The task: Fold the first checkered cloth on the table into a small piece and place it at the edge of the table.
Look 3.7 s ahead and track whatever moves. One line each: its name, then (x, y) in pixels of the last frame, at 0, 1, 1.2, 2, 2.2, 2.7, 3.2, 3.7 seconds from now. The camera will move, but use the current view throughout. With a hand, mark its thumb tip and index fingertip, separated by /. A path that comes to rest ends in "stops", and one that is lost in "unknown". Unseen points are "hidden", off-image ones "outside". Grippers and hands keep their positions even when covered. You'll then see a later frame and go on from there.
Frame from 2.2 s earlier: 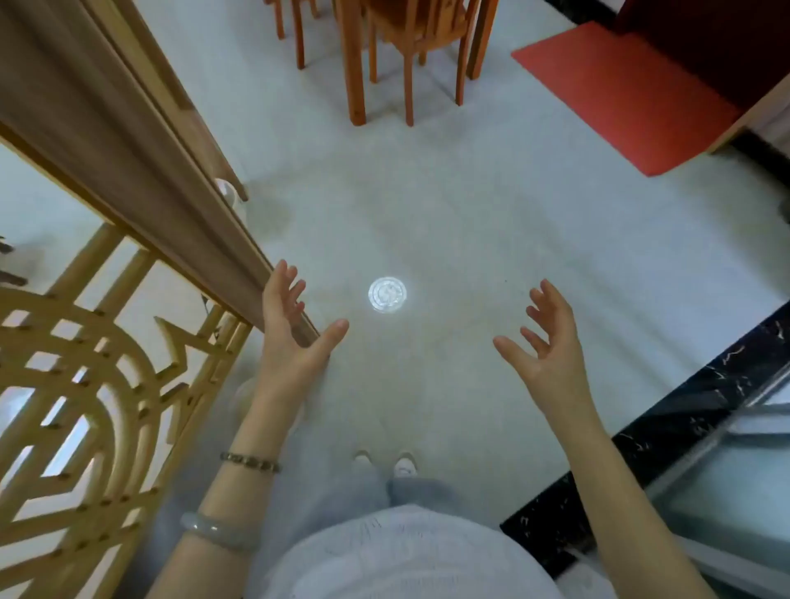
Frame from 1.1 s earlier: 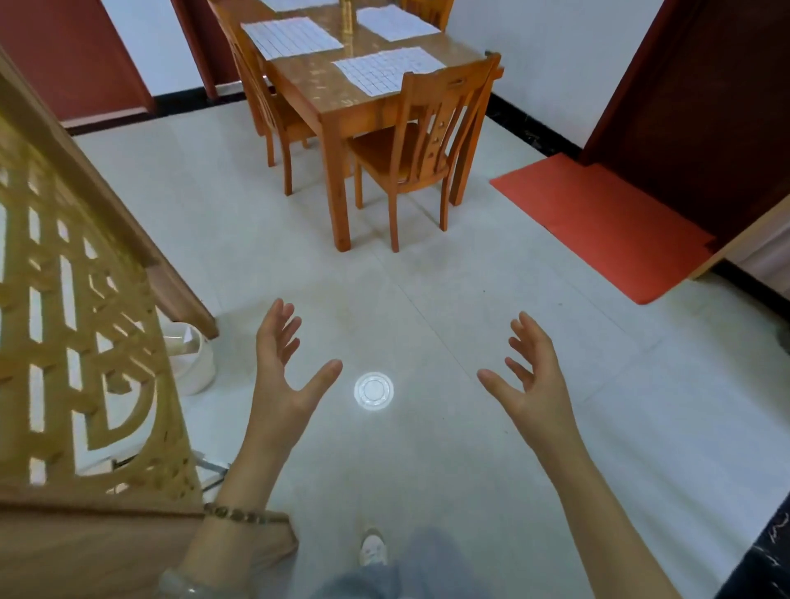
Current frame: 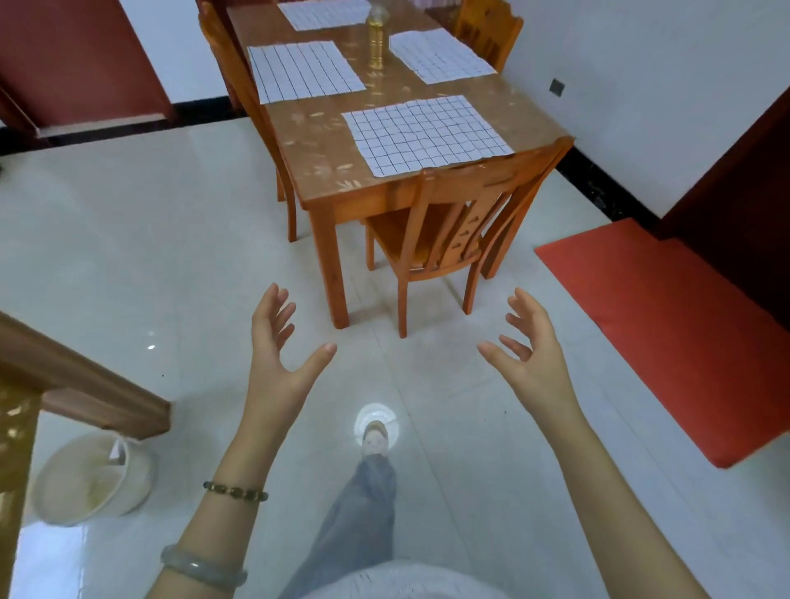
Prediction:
white checkered cloth: (426, 133) (426, 133) (426, 133) (426, 133) (426, 133) (427, 135) (421, 162) (424, 151)
left hand: (335, 340)/(280, 282) (406, 98)/(369, 76) (427, 79)/(389, 64) (428, 89)/(393, 73) (413, 93)/(382, 78) (368, 102)/(361, 107) (354, 119)/(346, 121) (352, 108)/(349, 110)
right hand: (478, 341)/(512, 287) (479, 105)/(494, 77) (491, 85)/(499, 59) (488, 83)/(490, 60) (485, 82)/(486, 62) (472, 92)/(471, 87) (460, 101)/(461, 96) (465, 91)/(464, 87)

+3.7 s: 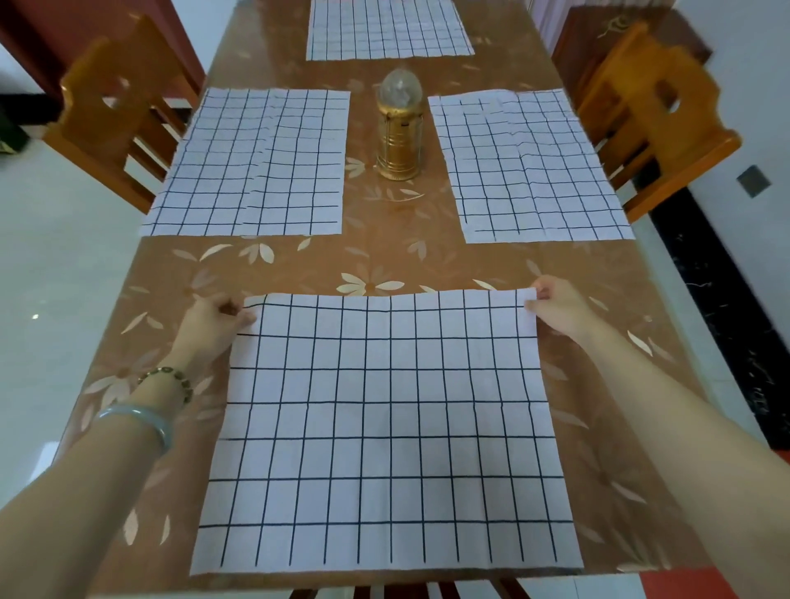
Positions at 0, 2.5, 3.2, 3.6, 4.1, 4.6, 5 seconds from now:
white checkered cloth: (389, 422) (365, 441) (369, 440) (370, 440) (387, 435) (381, 433) (403, 429)
left hand: (255, 314)/(244, 321) (199, 413)/(216, 399) (312, 392)/(302, 351) (272, 381)/(264, 349) (244, 410)/(233, 415) (226, 435)/(232, 418) (326, 414)/(343, 384)
right hand: (531, 303)/(529, 300) (524, 467)/(500, 451) (440, 422)/(455, 381) (494, 408)/(499, 392) (480, 388)/(484, 362) (376, 479)/(384, 396) (380, 480)/(391, 388)

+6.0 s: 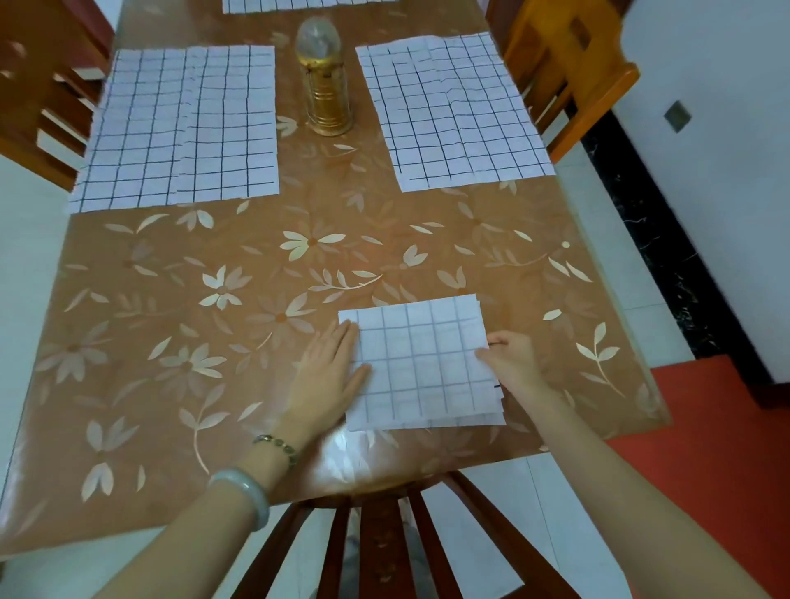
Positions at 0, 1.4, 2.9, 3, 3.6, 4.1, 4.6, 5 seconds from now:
white checkered cloth: (420, 363) (416, 367) (426, 362) (422, 360) (381, 362) (382, 366) (385, 369) (387, 372)
left hand: (368, 361)/(351, 325) (363, 393)/(347, 316) (428, 402)/(416, 322) (427, 401)/(413, 320) (328, 354)/(335, 366) (358, 352)/(346, 325) (344, 353)/(327, 334) (351, 345)/(351, 328)
right hand: (480, 357)/(477, 354) (443, 336)/(458, 307) (474, 349)/(472, 354) (466, 345)/(466, 351) (365, 356)/(369, 357) (372, 356)/(366, 366) (418, 337)/(415, 314) (422, 342)/(413, 324)

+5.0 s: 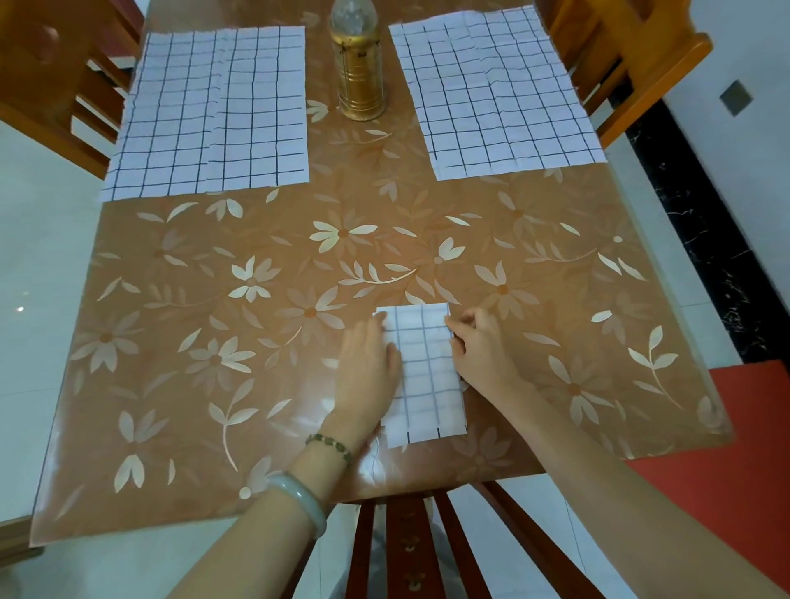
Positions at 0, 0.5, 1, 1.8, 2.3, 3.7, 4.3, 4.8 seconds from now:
white checkered cloth: (421, 373) (418, 366) (415, 367) (378, 388) (101, 476) (165, 254) (181, 255) (145, 249)
left hand: (385, 344)/(384, 326) (449, 378)/(446, 322) (449, 351)/(445, 311) (350, 370)/(332, 362) outside (83, 262)/(71, 265) (132, 268)/(137, 239) (90, 238)/(119, 206)
right hand: (458, 342)/(448, 322) (450, 383)/(460, 328) (458, 429)/(479, 368) (438, 440)/(412, 387) (130, 491)/(136, 467) (195, 259)/(197, 248) (165, 248)/(204, 237) (134, 228)/(163, 189)

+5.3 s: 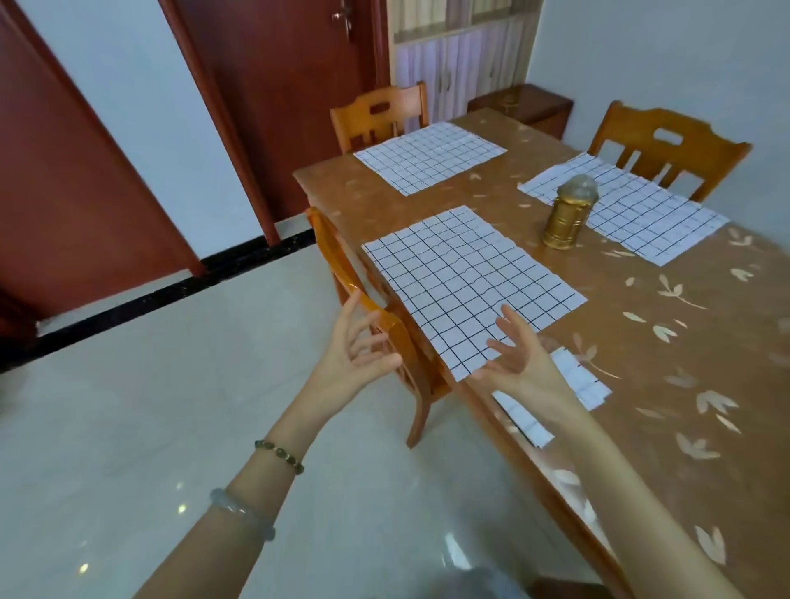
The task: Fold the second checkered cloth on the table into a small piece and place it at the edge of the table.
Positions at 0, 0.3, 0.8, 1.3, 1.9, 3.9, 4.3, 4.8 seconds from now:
white checkered cloth: (469, 282) (469, 282) (469, 282) (469, 282) (469, 282) (462, 293) (459, 284) (457, 302)
left hand: (401, 358)/(362, 288) (342, 337)/(320, 263) (308, 222)/(308, 176) (368, 215)/(386, 187) (434, 202)/(441, 191) unknown
right hand: (466, 375)/(498, 304) (410, 340)/(443, 278) (380, 251)/(406, 211) (410, 248)/(436, 221) (496, 267)/(506, 256) (520, 326)/(511, 312) (513, 299)/(511, 294) (468, 265)/(485, 271)

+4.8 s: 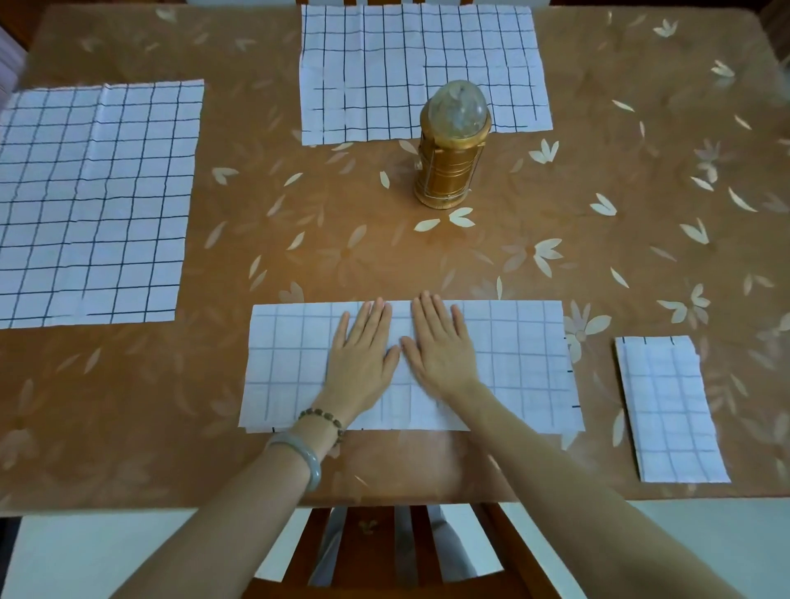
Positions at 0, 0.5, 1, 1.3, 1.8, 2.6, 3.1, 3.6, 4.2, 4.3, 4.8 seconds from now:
white checkered cloth: (410, 366) (410, 365) (416, 363) (413, 362) (421, 358) (478, 360) stops
left hand: (392, 344)/(380, 313) (280, 332)/(253, 303) (286, 337)/(254, 334) (289, 356)/(283, 349) (309, 333)/(318, 306) (556, 331)/(545, 320) (455, 352)/(437, 301) (447, 363)/(423, 317) (430, 356)/(418, 314) (425, 359)/(414, 316) (423, 427)/(408, 362)
right hand: (408, 338)/(420, 313) (521, 323)/(538, 293) (404, 374)/(407, 333) (414, 382)/(408, 330) (403, 400)/(403, 314) (551, 352)/(530, 349) (552, 369)/(562, 364) (547, 372)/(551, 335) (529, 337)/(544, 307) stops

